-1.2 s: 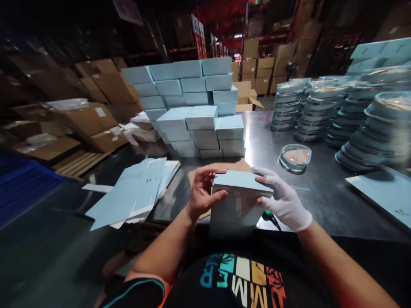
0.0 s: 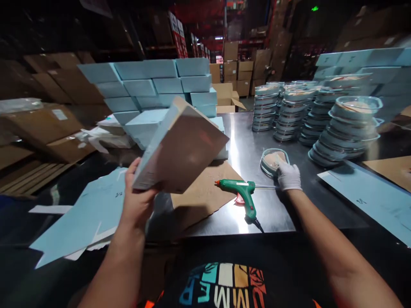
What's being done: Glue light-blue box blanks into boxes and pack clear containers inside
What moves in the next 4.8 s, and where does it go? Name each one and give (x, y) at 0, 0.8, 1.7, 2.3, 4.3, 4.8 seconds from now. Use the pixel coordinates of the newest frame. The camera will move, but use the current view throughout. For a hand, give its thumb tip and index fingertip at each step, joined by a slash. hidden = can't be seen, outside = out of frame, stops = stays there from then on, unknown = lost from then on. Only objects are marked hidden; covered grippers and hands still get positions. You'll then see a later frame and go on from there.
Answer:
light-blue box: (180, 150) (203, 170) (227, 191) (219, 194) (218, 192) (216, 196)
green hot glue gun: (240, 192) (240, 192) (240, 192) hidden (249, 193) (248, 191)
clear lidded container: (274, 163) (274, 163) (227, 176) hidden hidden hidden
left hand: (162, 180)/(128, 156) (182, 197)/(163, 174) (213, 220)/(203, 199) (196, 204)/(196, 190) (211, 210)/(202, 198) (195, 200)/(189, 189)
right hand: (278, 168)/(274, 168) (293, 160)/(288, 159) (259, 211)/(267, 170) unknown

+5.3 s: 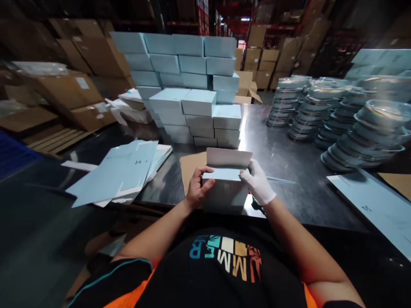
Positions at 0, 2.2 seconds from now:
light-blue box: (226, 184) (221, 109)

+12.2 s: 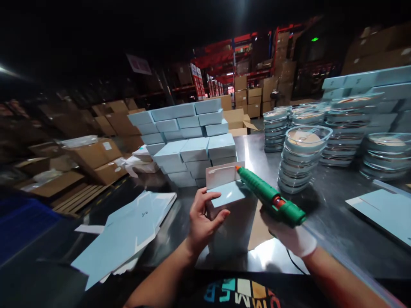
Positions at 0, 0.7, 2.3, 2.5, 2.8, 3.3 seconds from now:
light-blue box: (230, 214) (243, 220) hidden (237, 204) (242, 214) (228, 226)
clear lidded container: (307, 139) (307, 139) (307, 128) (272, 170) hidden hidden

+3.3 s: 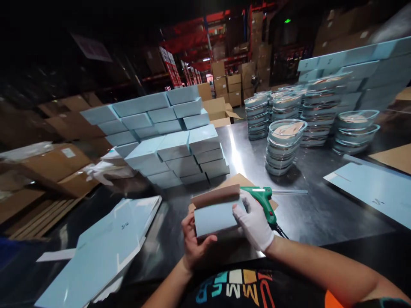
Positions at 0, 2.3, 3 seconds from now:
light-blue box: (218, 222) (220, 214) (203, 215)
left hand: (210, 233)/(196, 211) (212, 212)/(206, 203) (208, 223)/(208, 212)
right hand: (233, 205)/(228, 190) (232, 192)/(228, 186) (231, 216)/(219, 215)

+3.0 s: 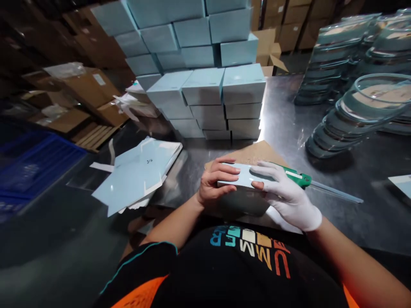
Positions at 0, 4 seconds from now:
light-blue box: (136, 174) (243, 187)
left hand: (235, 189)/(238, 179) (227, 196)/(211, 161)
right hand: (262, 190)/(250, 185) (273, 168)/(279, 143)

